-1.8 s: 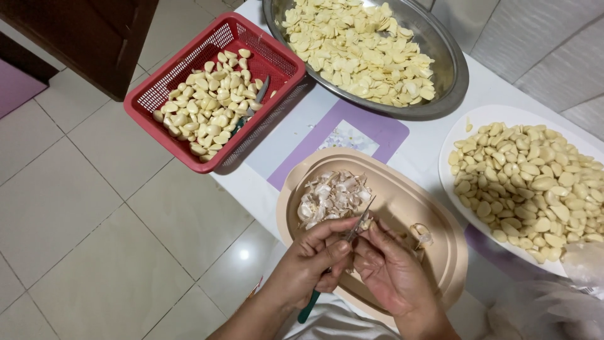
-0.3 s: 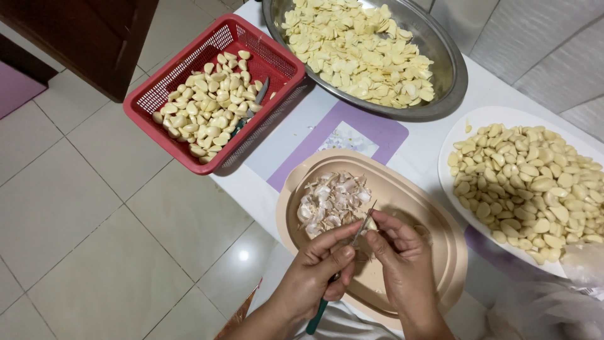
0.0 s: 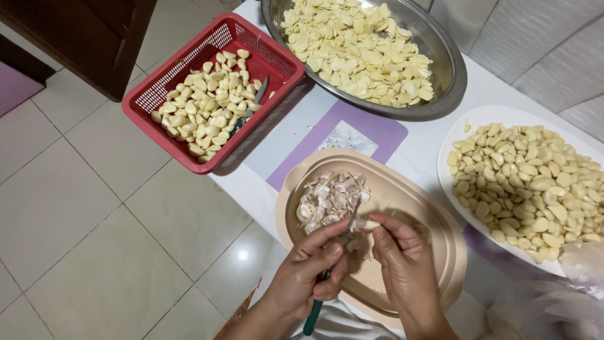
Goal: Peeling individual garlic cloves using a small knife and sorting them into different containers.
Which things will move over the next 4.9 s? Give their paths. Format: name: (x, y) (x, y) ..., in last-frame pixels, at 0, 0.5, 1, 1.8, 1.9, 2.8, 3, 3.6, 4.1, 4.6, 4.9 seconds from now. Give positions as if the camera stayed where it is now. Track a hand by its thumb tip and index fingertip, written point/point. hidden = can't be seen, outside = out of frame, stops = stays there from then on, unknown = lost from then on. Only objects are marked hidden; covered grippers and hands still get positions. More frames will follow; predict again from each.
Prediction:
garlic clove: (370, 225) (365, 224) (363, 227) (367, 232) (368, 232) (370, 235) (370, 235) (374, 237) (371, 235) stops
left hand: (336, 247)/(351, 220) (324, 246)/(335, 220) (342, 253)/(352, 223) (339, 256)/(351, 235) (342, 257)/(354, 231) (339, 257)/(349, 238) (346, 264)/(359, 241) (347, 266)/(365, 235) (351, 265)/(365, 233) (344, 255)/(358, 226) (348, 261)/(358, 228)
right hand: (376, 232)/(373, 220) (375, 229)/(367, 217) (371, 234)/(364, 223) (374, 239)/(368, 223) (374, 240)/(367, 225) stops

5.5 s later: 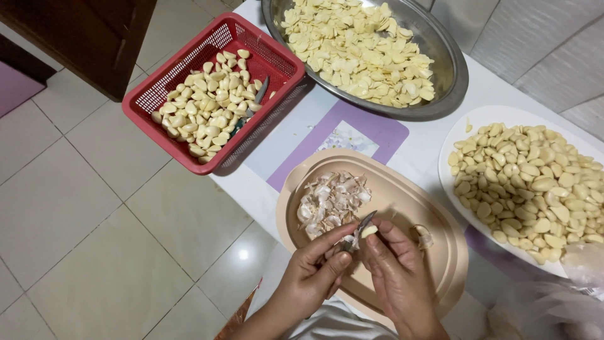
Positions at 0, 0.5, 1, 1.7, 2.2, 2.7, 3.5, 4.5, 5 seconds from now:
small green-handled knife: (336, 249) (331, 245) (338, 259) (339, 258) (333, 262) (339, 257) (327, 245) (325, 247) (340, 254)
left hand: (348, 259)/(356, 224) (336, 249)/(344, 216) (351, 266)/(362, 229) (352, 263)/(365, 228) (340, 243)/(352, 216) (355, 264)/(367, 226) (335, 240)/(344, 210) (333, 246)/(336, 213) (347, 250)/(352, 220)
right hand: (373, 241)/(367, 222) (375, 234)/(372, 216) (373, 243)/(371, 223) (371, 242)/(372, 222) (377, 237)/(375, 218) (372, 242)/(370, 220) (388, 229)/(373, 211) (406, 222)/(394, 215) (388, 252)/(383, 242)

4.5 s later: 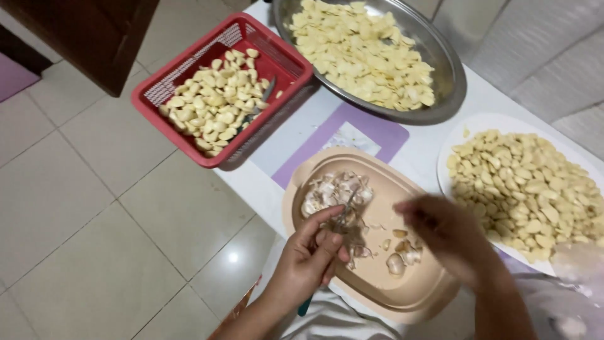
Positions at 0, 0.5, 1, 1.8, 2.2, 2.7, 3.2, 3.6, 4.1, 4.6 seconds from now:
small green-handled knife: (330, 240) (344, 247) (359, 250) (362, 252) (365, 250) (358, 256) (352, 241) (350, 253) (349, 253) (352, 248)
garlic clove: (386, 245) (386, 238) (386, 232) (386, 231) (385, 233) (391, 228) (379, 225) (379, 231) stops
left hand: (338, 239)/(343, 208) (352, 243)/(357, 216) (374, 261)/(383, 224) (375, 256)/(387, 226) (374, 250)/(386, 228) (364, 237)/(376, 222) (365, 253)/(369, 221) (367, 261)/(376, 227) (365, 261)/(377, 229) (364, 253)/(376, 229)
right hand: (408, 220)/(396, 213) (388, 251)/(384, 241) (386, 238)/(382, 224) (386, 242)/(390, 232) (386, 237)/(391, 231) (389, 239)/(397, 231) (389, 236)/(393, 223) (382, 240)/(381, 225) (380, 241)/(381, 224) (381, 240)/(390, 227)

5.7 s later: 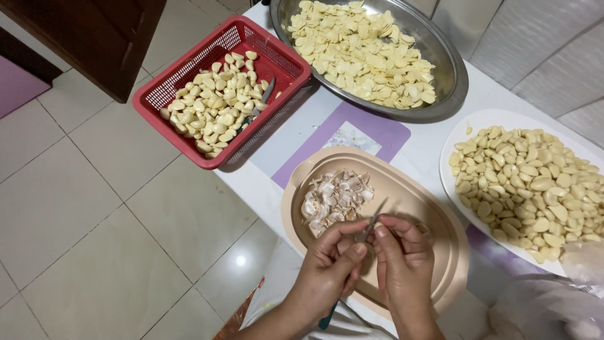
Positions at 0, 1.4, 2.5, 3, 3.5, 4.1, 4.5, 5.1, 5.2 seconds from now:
small green-handled knife: (354, 255) (344, 253) (351, 263) (347, 255) (346, 249) (331, 255) (320, 250) stops
left hand: (362, 248)/(370, 223) (358, 263)/(369, 230) (359, 257)/(374, 232) (359, 255)/(365, 219) (358, 254)/(371, 225) (337, 235)/(349, 208) (326, 231)/(334, 216) (325, 230)/(336, 202) (325, 230)/(336, 208)
right hand: (379, 233)/(382, 222) (373, 244)/(400, 190) (374, 245)/(382, 228) (374, 241)/(382, 212) (372, 239)/(398, 197) (390, 228)/(389, 209) (331, 179)/(328, 176) (404, 226)/(397, 216) (399, 239)/(395, 223)

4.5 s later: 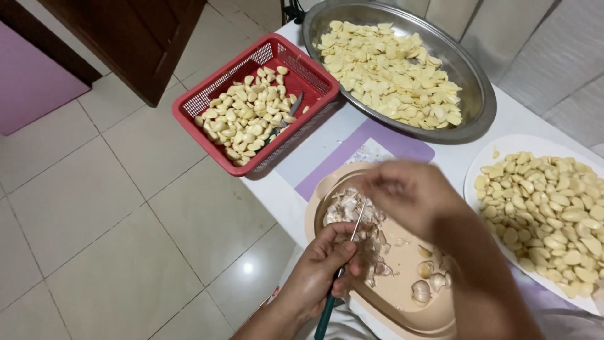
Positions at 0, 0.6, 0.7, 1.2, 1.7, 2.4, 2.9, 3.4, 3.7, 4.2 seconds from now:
small green-handled knife: (343, 263) (344, 260) (343, 259) (378, 263) (376, 272) (383, 270) (377, 267) (376, 257) (375, 258) (361, 246)
garlic clove: (425, 250) (425, 250) (420, 245) (403, 243) (406, 246) (405, 245) (408, 247) (398, 250) (404, 254) (405, 248)
left hand: (351, 244)/(359, 230) (350, 243)/(361, 216) (350, 243)/(361, 222) (386, 273)/(395, 244) (386, 283)/(398, 249) (388, 278)/(400, 254) (388, 278)/(400, 253) (381, 264)/(396, 245) (382, 271)/(398, 249) (376, 255)/(384, 231)
right hand: (360, 194)/(357, 191) (428, 246)/(420, 235) (421, 259)/(417, 243) (405, 246)/(399, 231) (405, 253)/(407, 230) (402, 259)/(395, 239) (406, 257)/(399, 238) (401, 258)/(398, 238) (402, 264)/(398, 236) (404, 260)/(408, 248)

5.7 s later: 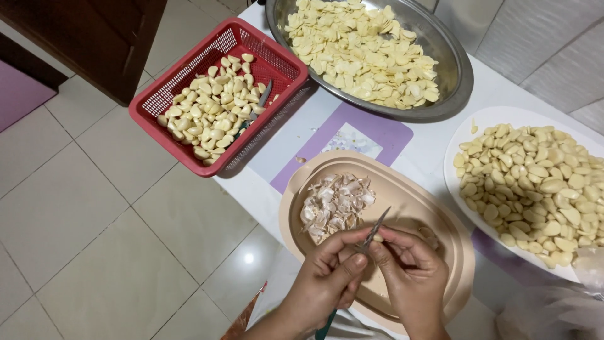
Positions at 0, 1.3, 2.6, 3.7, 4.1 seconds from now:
small green-handled knife: (354, 264) (354, 264) (347, 255) (363, 294) (331, 240)
garlic clove: (377, 238) (378, 233) (382, 233) (381, 226) (390, 207)
left hand: (362, 258)/(372, 233) (361, 251)/(372, 228) (358, 264)/(374, 232) (374, 306)/(404, 278) (335, 248)/(341, 229)
right hand: (372, 252)/(377, 235) (371, 248)/(378, 229) (386, 243)/(388, 228) (394, 232)/(387, 216) (399, 209)/(391, 199)

